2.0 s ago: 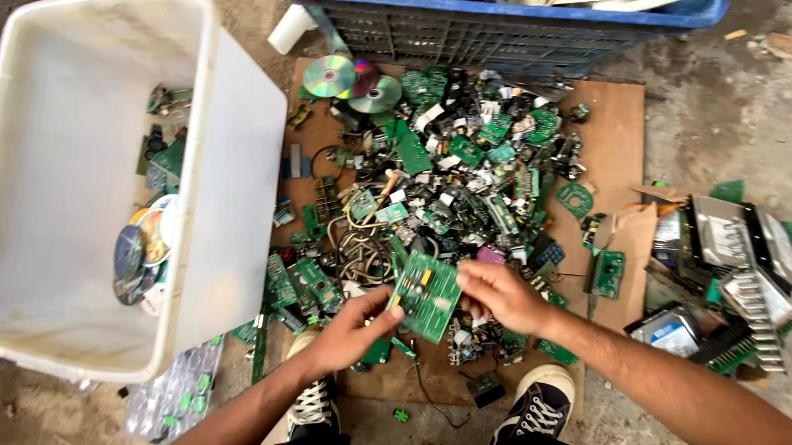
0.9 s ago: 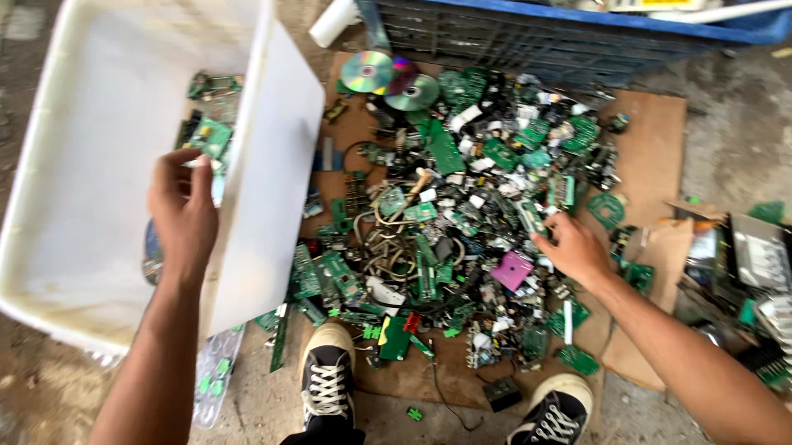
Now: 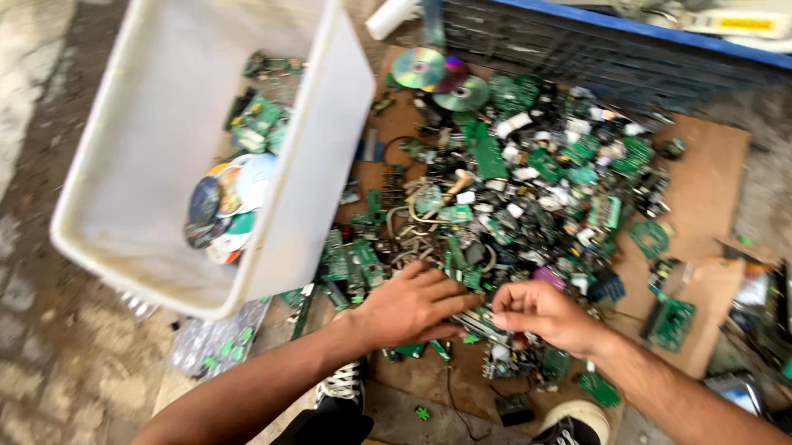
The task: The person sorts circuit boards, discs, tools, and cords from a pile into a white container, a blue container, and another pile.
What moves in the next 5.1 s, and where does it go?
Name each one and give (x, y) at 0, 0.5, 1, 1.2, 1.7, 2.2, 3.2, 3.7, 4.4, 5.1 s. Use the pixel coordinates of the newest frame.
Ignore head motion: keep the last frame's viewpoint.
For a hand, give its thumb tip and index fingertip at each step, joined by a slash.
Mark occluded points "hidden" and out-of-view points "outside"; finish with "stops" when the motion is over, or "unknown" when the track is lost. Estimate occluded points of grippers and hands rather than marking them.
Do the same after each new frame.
narrow circuit board with metal strip: (480, 325) (259, 90) (264, 125) stops
white-labelled compact disc: (463, 94) (463, 94) (463, 94) (463, 94) (466, 88) (451, 230) (211, 228) (197, 223) stops
small green circuit board with blue connector: (455, 214) (455, 214) (455, 214) (455, 214) (455, 214) (455, 214) (455, 214) (454, 216) (435, 303) (251, 81)
left hand: (470, 334)/(475, 300) (254, 109)/(260, 96) (285, 142)/(281, 140) (381, 224)/(384, 210) (391, 284)/(401, 279) (402, 261)/(399, 256) (207, 210)/(201, 199) (397, 296)/(405, 292) (421, 298)/(412, 314) (212, 93)/(246, 103)
right hand: (493, 320)/(494, 320) (524, 263)/(509, 260) (505, 240)/(504, 241) (487, 175)/(491, 172) (482, 105)/(478, 100) (487, 224)/(481, 234) (498, 269)/(494, 260) (463, 226)/(465, 211) (460, 304)/(442, 322) (473, 294)/(463, 292)

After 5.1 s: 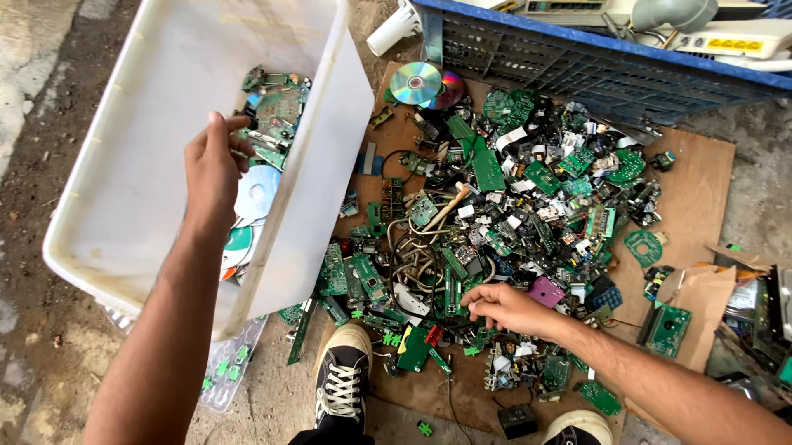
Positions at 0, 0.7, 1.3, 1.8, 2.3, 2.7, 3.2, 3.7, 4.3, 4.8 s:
dark plug adapter with cord: (428, 125) (428, 125) (464, 204) (518, 312) (771, 12) outside outside hidden hidden hidden
small dark circuit board with yellow part: hidden hidden hidden hidden hidden hidden hidden (619, 256) (619, 256) (594, 246)
left hand: (216, 114)/(249, 123) (391, 270)/(401, 265) (431, 275)/(397, 209) (504, 360)/(501, 254) (492, 330)/(477, 271) (468, 330)/(472, 317) (468, 330)/(469, 324) (460, 343)/(464, 335) stops
right hand: (475, 308)/(464, 306) (444, 158)/(429, 139) (487, 208)/(485, 221) (498, 322)/(505, 275) (781, 9)/(776, 3) outside (679, 190)/(668, 173) (595, 300)/(590, 292) (581, 249)/(588, 253) (571, 248)/(586, 242)

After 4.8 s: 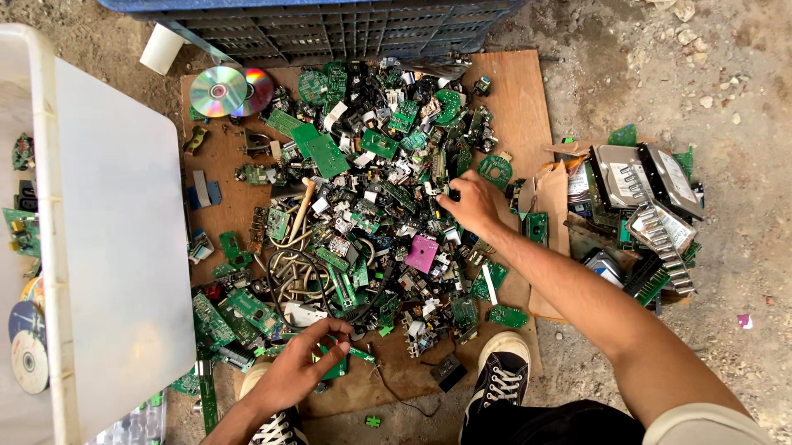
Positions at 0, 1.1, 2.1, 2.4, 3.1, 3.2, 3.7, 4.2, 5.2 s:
small dark circuit board with yellow part: (445, 193) (338, 363) hidden hidden hidden hidden hidden hidden hidden
long narrow green circuit board: hidden hidden hidden (379, 285) (339, 309) (341, 315) (379, 349) (602, 266) (603, 281)
left hand: (347, 344)/(353, 334) (336, 360)/(342, 345) outside (157, 296)/(144, 280) (264, 316)/(266, 296) (302, 341)/(298, 305) (354, 367)/(360, 378) (350, 360)/(356, 339) (352, 372)/(359, 353)
right hand: (437, 199)/(449, 188) (388, 334)/(371, 324) (373, 311)/(364, 307) (376, 295)/(373, 287) (347, 306)/(340, 305) (356, 297)/(346, 290) (410, 343)/(428, 352) (618, 301)/(602, 304) (513, 295)/(495, 264)

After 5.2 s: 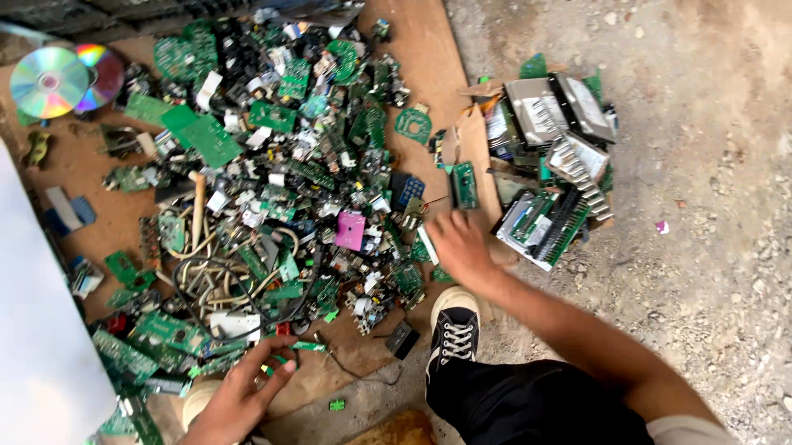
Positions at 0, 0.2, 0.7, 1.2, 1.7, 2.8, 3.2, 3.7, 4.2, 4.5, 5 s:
green circuit board with black slot: (462, 185) (459, 177) (384, 225) (334, 327) (655, 217) (610, 213) stops
green circuit board with white ribbon cable: (424, 245) (424, 245) (424, 245) (424, 245) (424, 245) (424, 245) (424, 245) (422, 245) (394, 275) (352, 317) (558, 203)
left hand: (290, 366)/(297, 344) (289, 367)/(298, 347) (298, 359)/(302, 335) (325, 343)/(330, 336) (287, 338)/(288, 319) (283, 341)/(284, 326) (306, 344)/(312, 333) (299, 353)/(307, 339) (316, 353)/(314, 319) (338, 332)/(340, 339) (312, 340)/(321, 324)
right hand: (449, 247)/(427, 220) (463, 230)/(437, 190) (392, 237)/(380, 217) (363, 327)/(346, 303) (659, 239)/(655, 233) (639, 242)/(629, 238) (466, 257)/(463, 255) (419, 263)/(429, 230) (417, 268)/(402, 259) (377, 322)/(379, 327) (577, 226)/(562, 241)

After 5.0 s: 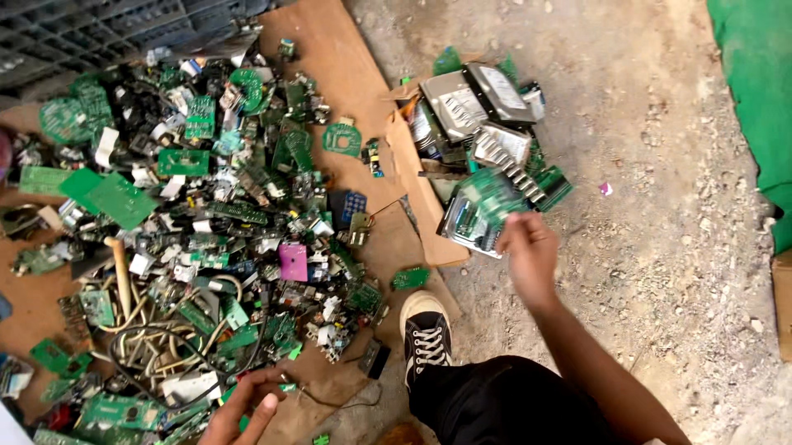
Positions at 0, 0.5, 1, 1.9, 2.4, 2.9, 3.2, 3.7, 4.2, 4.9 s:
green circuit board with white ribbon cable: (491, 198) (550, 161) hidden hidden hidden hidden hidden hidden hidden hidden
black power cord with plug: (217, 377) (217, 377) (217, 377) (217, 377) (217, 370) (130, 420) (31, 233) outside outside outside
left hand: (273, 391)/(283, 369) (266, 398)/(271, 376) (270, 400)/(279, 375) (210, 410)/(209, 394) (194, 426)/(193, 406) (118, 423)/(37, 394) outside/(77, 419) (172, 418)/(191, 399) (220, 432)/(237, 417) (237, 427)/(247, 413)
right hand: (514, 217)/(503, 235) (559, 172)/(549, 178) (553, 168)/(549, 170) (303, 366)/(297, 345) (273, 366)/(251, 349) (172, 420)/(150, 409) (27, 275)/outside outside (255, 182)/(241, 180) (242, 182)/(219, 176)

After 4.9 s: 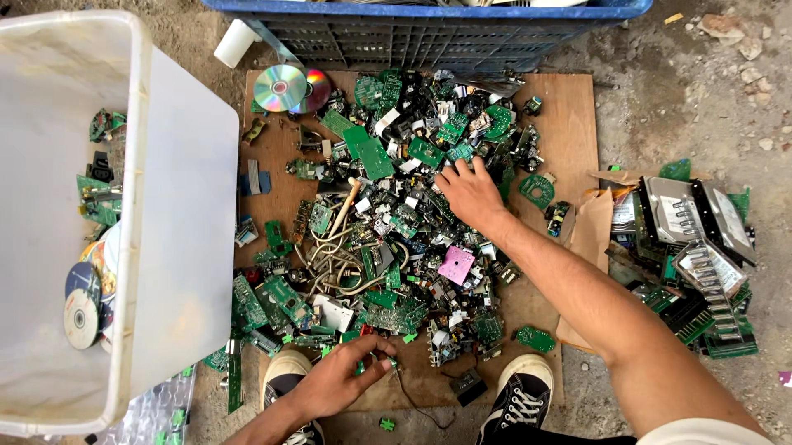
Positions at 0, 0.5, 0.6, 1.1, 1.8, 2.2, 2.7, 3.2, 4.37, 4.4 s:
small silvery circuit board: (445, 174) (442, 227) (427, 260) (354, 314) (66, 147) (83, 139) hidden hidden hidden hidden
small slim green circuit board: hidden hidden hidden hidden hidden hidden (443, 238) (403, 286) (39, 181) (36, 176)
left hand: (390, 365)/(396, 360) (388, 357)/(391, 333) (392, 347)/(386, 305) (353, 319)/(349, 311) (53, 135)/(86, 156) (72, 128)/(106, 152) (187, 250)/(184, 243) (379, 323)/(385, 286) (71, 195)/(94, 220) (70, 190)/(91, 217)
right hand: (456, 191)/(442, 178) (443, 239)/(437, 223) (435, 270)/(424, 255) (396, 293)/(391, 306) (419, 220)/(426, 202) (428, 224)/(429, 216) (434, 227)/(435, 225) (414, 290)/(398, 287) (434, 286)/(425, 290) (435, 284)/(426, 288)

